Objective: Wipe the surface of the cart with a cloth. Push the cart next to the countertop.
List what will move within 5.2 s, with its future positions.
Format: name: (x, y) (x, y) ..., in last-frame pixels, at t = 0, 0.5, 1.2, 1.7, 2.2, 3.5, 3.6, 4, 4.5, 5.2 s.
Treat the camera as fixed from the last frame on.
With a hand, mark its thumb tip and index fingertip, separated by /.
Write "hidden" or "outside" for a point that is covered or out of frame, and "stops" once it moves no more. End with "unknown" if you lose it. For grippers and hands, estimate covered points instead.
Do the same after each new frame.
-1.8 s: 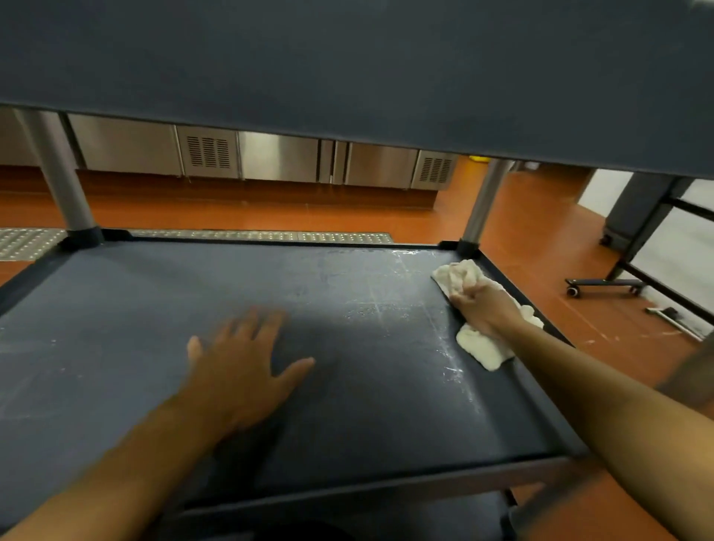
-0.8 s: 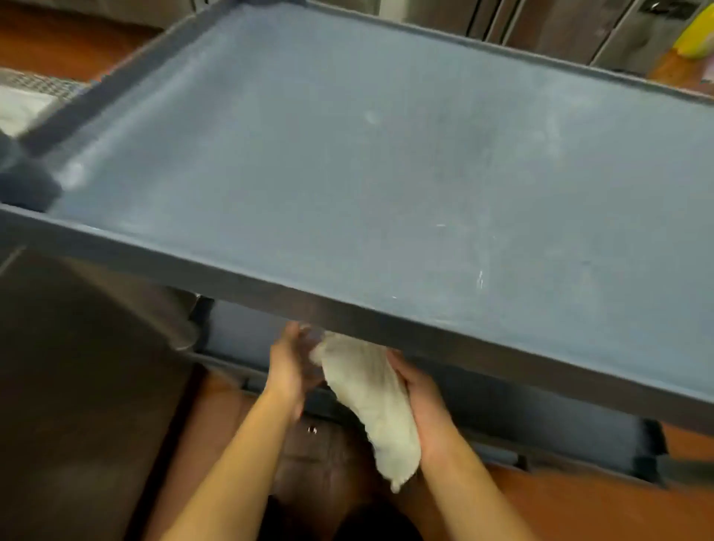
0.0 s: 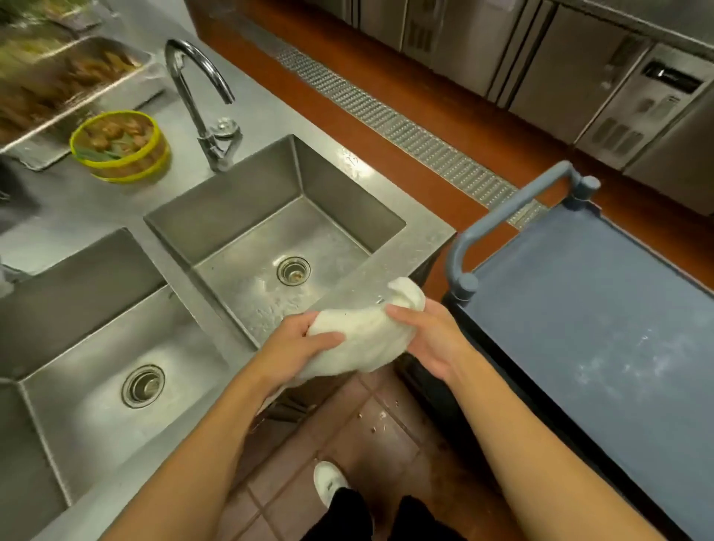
white cloth: (359, 335) (333, 242) (327, 155) stops
left hand: (342, 337)/(346, 325) (299, 231)/(297, 237) (297, 155)/(291, 152) (324, 104)/(322, 105) outside unknown
right hand: (388, 312)/(386, 297) (378, 181)/(380, 181) (354, 147)/(357, 151) (373, 103)/(371, 109) outside unknown

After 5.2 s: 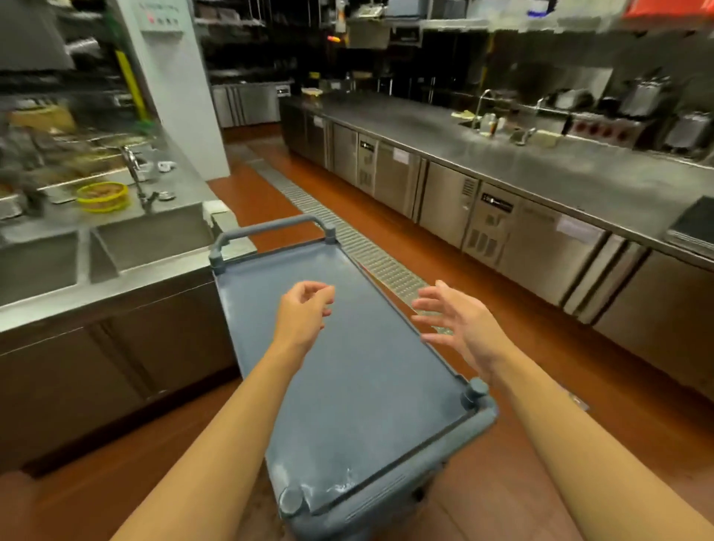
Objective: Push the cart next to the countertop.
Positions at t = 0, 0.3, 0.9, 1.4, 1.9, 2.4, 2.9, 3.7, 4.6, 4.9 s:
blue-grey utility cart: (335, 363) (335, 363) (347, 340) (414, 344) (490, 330) (535, 283) (548, 251) (557, 237) (572, 232) (566, 220)
left hand: (331, 289)/(332, 293) (380, 415)/(374, 427) (413, 425)/(395, 432) (567, 452)/(526, 450) (648, 438)/(606, 435) (681, 344)/(632, 344) (671, 289)/(635, 294) (677, 253)/(655, 265) (689, 259)/(667, 267) (678, 236)/(642, 250)
right hand: (435, 283)/(415, 295) (422, 372)/(416, 387) (464, 406)/(476, 412) (560, 399)/(578, 414) (646, 393)/(672, 405) (667, 321)/(667, 333) (668, 274)/(682, 277) (662, 233)/(678, 235) (680, 238)/(687, 245) (666, 227)/(673, 231)

